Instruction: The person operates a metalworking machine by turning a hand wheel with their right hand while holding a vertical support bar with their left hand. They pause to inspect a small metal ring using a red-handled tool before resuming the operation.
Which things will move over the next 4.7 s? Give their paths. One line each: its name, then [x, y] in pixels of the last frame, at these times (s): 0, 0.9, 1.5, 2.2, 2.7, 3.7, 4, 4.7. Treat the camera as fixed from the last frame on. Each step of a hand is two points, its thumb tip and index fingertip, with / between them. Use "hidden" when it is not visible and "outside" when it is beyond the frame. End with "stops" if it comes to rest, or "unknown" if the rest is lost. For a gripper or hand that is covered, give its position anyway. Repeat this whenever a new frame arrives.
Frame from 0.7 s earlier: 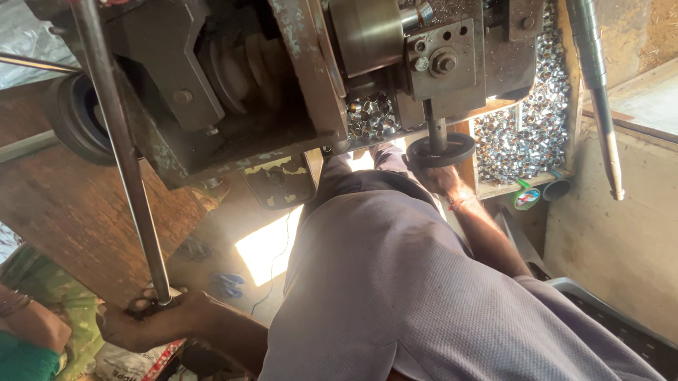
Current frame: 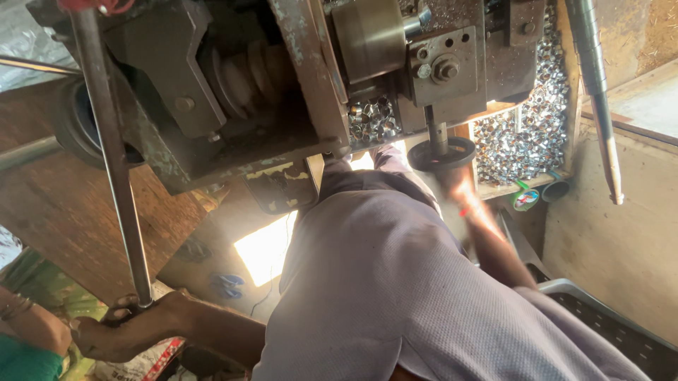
left hand: [76, 328]/[91, 317] [77, 328]/[92, 315] [78, 324]/[92, 315] [76, 330]/[92, 318] [75, 337]/[86, 318] [78, 328]/[96, 320] [93, 332]/[104, 315] [75, 333]/[85, 317]
right hand: [433, 157]/[432, 153] [494, 141]/[466, 170] [453, 179]/[443, 180] [449, 176]/[449, 161] [475, 149]/[454, 167] [452, 178]/[446, 178] [436, 161]/[435, 155] [419, 170]/[417, 169]

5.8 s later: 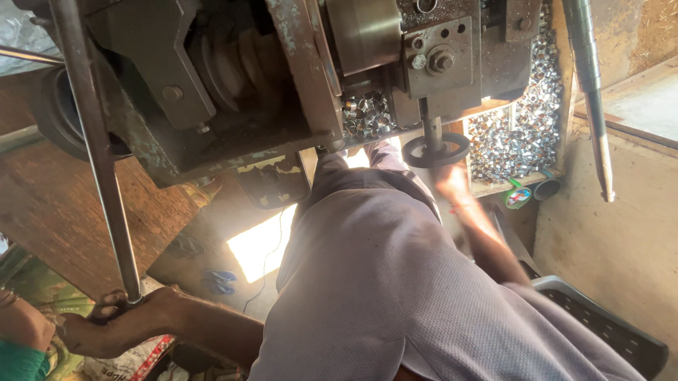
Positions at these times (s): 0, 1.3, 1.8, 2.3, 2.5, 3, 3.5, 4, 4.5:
right hand: [434, 159]/[427, 152] [460, 150]/[446, 167] [489, 136]/[461, 163] [449, 158]/[440, 152] [427, 167]/[416, 170] [425, 168]/[413, 169] [445, 155]/[434, 166] [489, 136]/[460, 165] [410, 159]/[410, 155]

